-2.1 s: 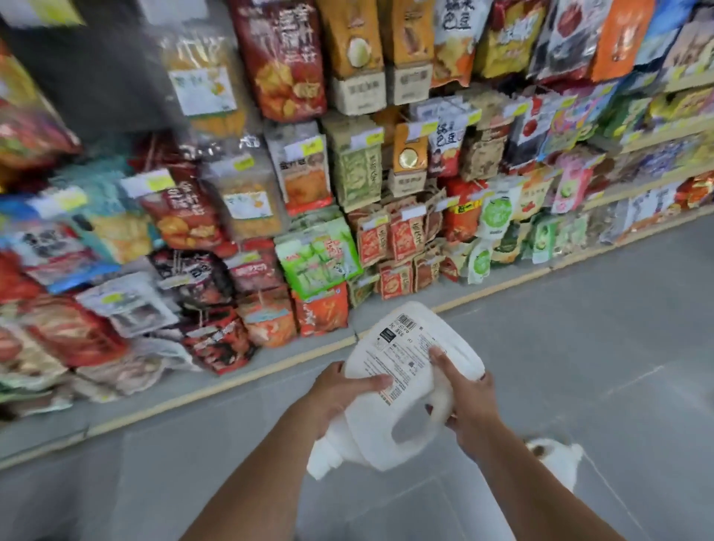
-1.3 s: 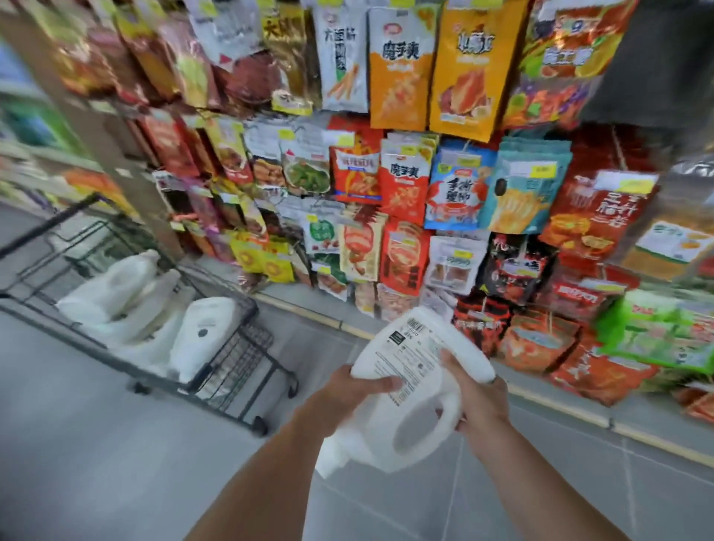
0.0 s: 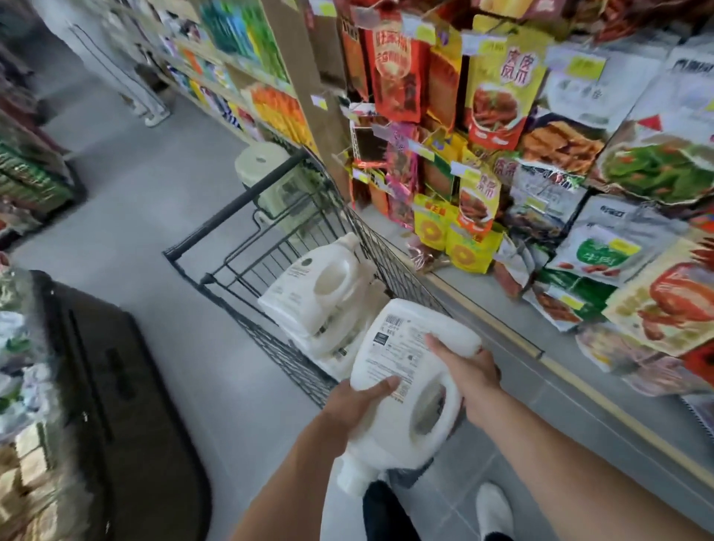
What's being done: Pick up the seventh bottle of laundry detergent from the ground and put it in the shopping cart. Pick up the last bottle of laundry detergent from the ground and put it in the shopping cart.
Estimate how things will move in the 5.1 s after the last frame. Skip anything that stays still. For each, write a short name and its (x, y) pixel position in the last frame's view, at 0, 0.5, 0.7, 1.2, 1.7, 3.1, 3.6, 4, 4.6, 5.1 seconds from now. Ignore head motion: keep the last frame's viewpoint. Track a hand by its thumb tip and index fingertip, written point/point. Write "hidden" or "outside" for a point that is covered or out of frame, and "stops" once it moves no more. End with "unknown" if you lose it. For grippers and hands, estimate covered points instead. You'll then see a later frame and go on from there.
white laundry detergent bottle: (406, 387) (387, 352) (389, 355) (383, 352) (378, 347) stops
left hand: (401, 381)/(387, 385) (381, 337)/(372, 338) (383, 333)/(373, 338) (376, 334)/(367, 338) (386, 320)/(387, 319) unknown
right hand: (424, 336)/(449, 345) (407, 301)/(427, 328) (408, 313)/(425, 333) (404, 325)/(430, 339) (448, 347)/(447, 345) unknown

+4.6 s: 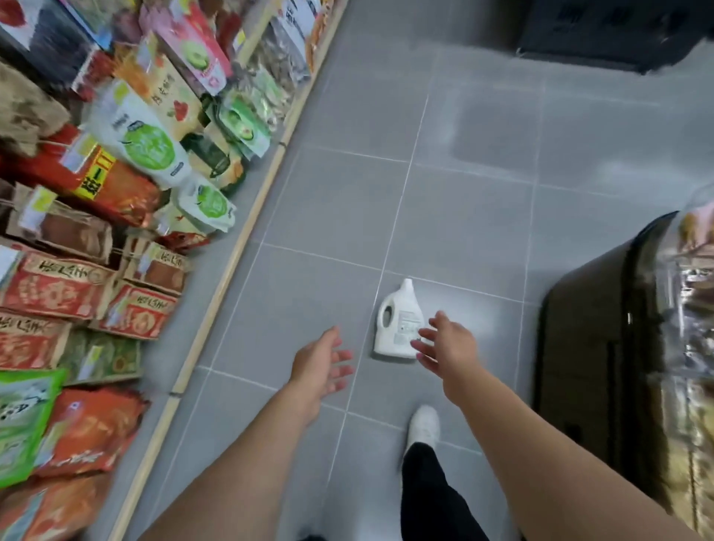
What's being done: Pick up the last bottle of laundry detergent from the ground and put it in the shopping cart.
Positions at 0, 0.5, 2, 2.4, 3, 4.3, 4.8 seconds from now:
white laundry detergent bottle: (399, 323) (399, 323) (383, 306) (362, 292) (239, 390) outside hidden
left hand: (337, 332)/(344, 343) (377, 305)/(373, 313) (379, 316)/(363, 310) (360, 305)/(332, 305) (229, 427)/(197, 430) unknown
right hand: (438, 315)/(424, 324) (419, 294)/(417, 302) (381, 280)/(387, 287) (353, 259)/(366, 268) (163, 359)/(222, 341) unknown

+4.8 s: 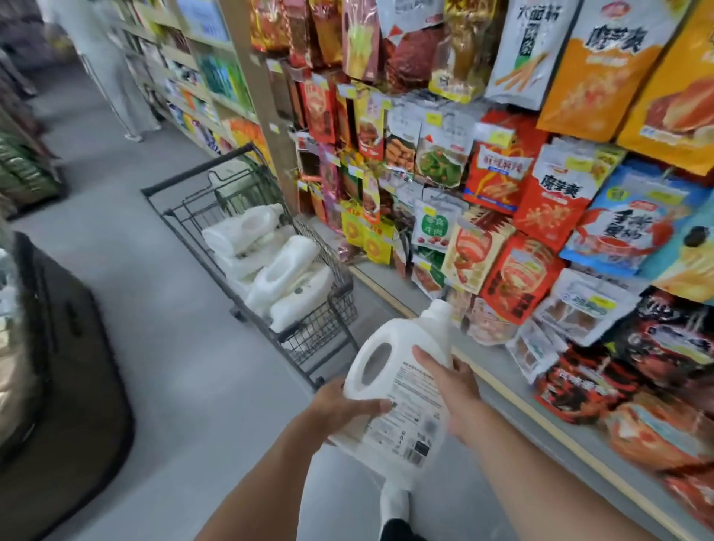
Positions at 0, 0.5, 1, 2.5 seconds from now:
white laundry detergent bottle: (399, 393) (337, 297) (287, 258) (266, 250)
left hand: (393, 408)/(371, 394) (329, 300)/(315, 299) (278, 249)/(270, 258) (258, 252)/(254, 258)
right hand: (411, 352)/(433, 360) (343, 262)/(367, 273) (299, 233)/(318, 243) (270, 229)/(296, 243)

